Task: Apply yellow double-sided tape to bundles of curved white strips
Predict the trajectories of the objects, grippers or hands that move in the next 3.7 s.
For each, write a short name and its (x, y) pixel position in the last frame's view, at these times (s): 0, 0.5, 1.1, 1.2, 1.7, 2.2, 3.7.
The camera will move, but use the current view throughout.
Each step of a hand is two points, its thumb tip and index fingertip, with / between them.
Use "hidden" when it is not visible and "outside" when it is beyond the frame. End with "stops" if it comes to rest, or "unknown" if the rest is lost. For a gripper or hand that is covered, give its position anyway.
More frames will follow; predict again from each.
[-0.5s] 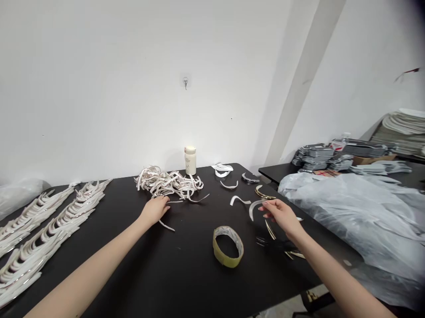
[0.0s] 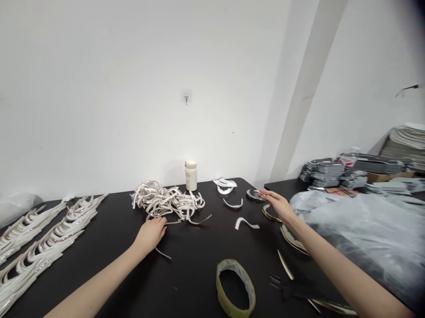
bundle of curved white strips: (161, 237) (161, 238) (160, 238) (161, 237) (160, 241) (160, 237) outside
single curved metallic-edged strip: (256, 192) (250, 192) (262, 196) (266, 202) (265, 210) (265, 219) (265, 219)
left hand: (164, 226)/(165, 228) (165, 226)/(166, 228) (165, 225)/(166, 227) (165, 225)/(166, 227) (164, 226)/(162, 219) (160, 225)/(158, 218) (134, 301)/outside
right hand: (261, 194)/(258, 192) (253, 187)/(253, 190) (265, 204)/(263, 205) (269, 210)/(268, 212) (258, 214)/(256, 213) (178, 223)/(178, 220) (151, 308)/outside

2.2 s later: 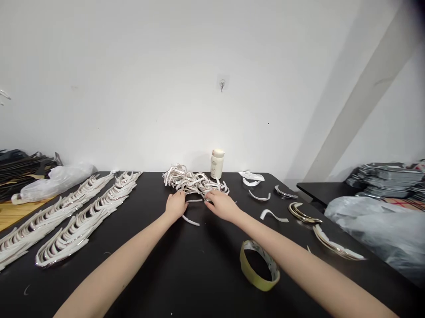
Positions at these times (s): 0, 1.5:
bundle of curved white strips: (188, 211) (173, 277)
left hand: (188, 202)/(186, 196) (174, 249)/(171, 262)
right hand: (206, 202)/(205, 199) (186, 258)/(184, 266)

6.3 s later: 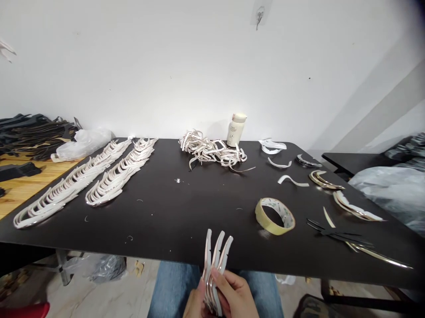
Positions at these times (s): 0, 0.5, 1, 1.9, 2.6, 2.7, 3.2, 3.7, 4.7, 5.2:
yellow tape roll: (275, 216) (275, 216) (275, 216) (212, 257) (222, 243) (211, 249) (211, 243) (212, 240) (217, 233) (221, 232)
bundle of curved white strips: (214, 269) (211, 267) (210, 270) (206, 275) (203, 270) (203, 271) (204, 268) (204, 267) (207, 261) (207, 259)
right hand: (213, 268)/(211, 290) (208, 270)/(206, 292) (292, 210)/(297, 204) (207, 260)/(199, 241) (215, 242)/(208, 232) (207, 250)/(201, 237) (209, 241)/(201, 231) (206, 239)/(199, 231) (211, 228)/(205, 221) (215, 222)/(210, 216)

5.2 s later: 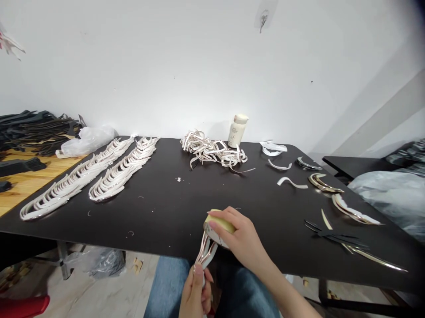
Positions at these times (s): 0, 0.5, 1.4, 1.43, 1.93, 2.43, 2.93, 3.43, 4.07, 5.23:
yellow tape roll: (220, 230) (223, 224) (218, 231) (219, 230) (214, 241) (219, 247) (220, 243) (215, 242) (214, 245) (210, 240)
bundle of curved white strips: (205, 255) (207, 253) (205, 257) (205, 257) (202, 264) (201, 264) stops
left hand: (198, 262)/(209, 280) (197, 262)/(213, 271) (195, 261)/(210, 275) (196, 261)/(210, 275) (197, 261)/(211, 273) (199, 261)/(210, 273) (198, 264)/(210, 273) (194, 263)/(208, 276) (196, 262)/(209, 265) (196, 262)/(210, 279)
right hand: (214, 220)/(210, 214) (217, 213)/(214, 207) (212, 225)/(207, 220) (215, 224)/(209, 218) (209, 238)/(202, 231) (214, 243)/(206, 235) (218, 236)/(211, 229) (209, 235)/(202, 229) (207, 241)/(201, 235) (204, 233)/(197, 227)

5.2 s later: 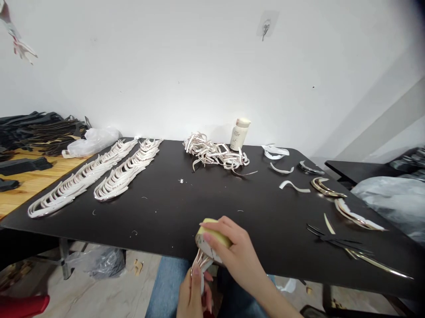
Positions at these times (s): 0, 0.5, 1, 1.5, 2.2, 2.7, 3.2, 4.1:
yellow tape roll: (213, 240) (214, 236) (225, 227) (234, 217) (215, 221) (218, 233) (210, 242) (206, 253)
bundle of curved white strips: (201, 263) (204, 262) (206, 257) (207, 256) (207, 256) (205, 260) (203, 266) (203, 274)
left hand: (199, 262)/(212, 279) (198, 262)/(211, 288) (198, 263)/(206, 289) (198, 266)/(206, 292) (198, 267)/(209, 292) (200, 267)/(209, 290) (199, 268)/(207, 291) (199, 261)/(206, 287)
right hand: (208, 233)/(201, 227) (210, 225)/(203, 221) (220, 218)/(214, 214) (226, 208)/(220, 204) (207, 214)/(202, 212) (210, 224)/(203, 221) (204, 238)/(197, 233) (195, 258)/(188, 246)

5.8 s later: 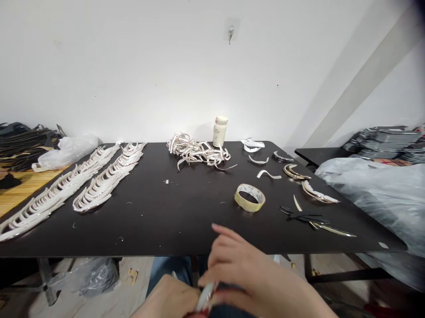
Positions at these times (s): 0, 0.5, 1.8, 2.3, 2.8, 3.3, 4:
yellow tape roll: (250, 197) (246, 198) (187, 242) (187, 247) (191, 251) (194, 250) (195, 245)
bundle of curved white strips: (205, 298) (196, 256) (189, 265) (193, 266) (195, 269) stops
left hand: (193, 279)/(183, 305) (200, 269)/(203, 282) (191, 265)/(194, 279) (198, 264)/(199, 280) (197, 265)/(200, 281) (201, 268)/(202, 281) (197, 263)/(203, 281)
right hand: (209, 293)/(202, 284) (250, 194)/(255, 187) (189, 246)/(183, 235) (193, 252)/(184, 244) (197, 255)/(188, 248) (195, 251)/(191, 244) (199, 241)/(196, 235)

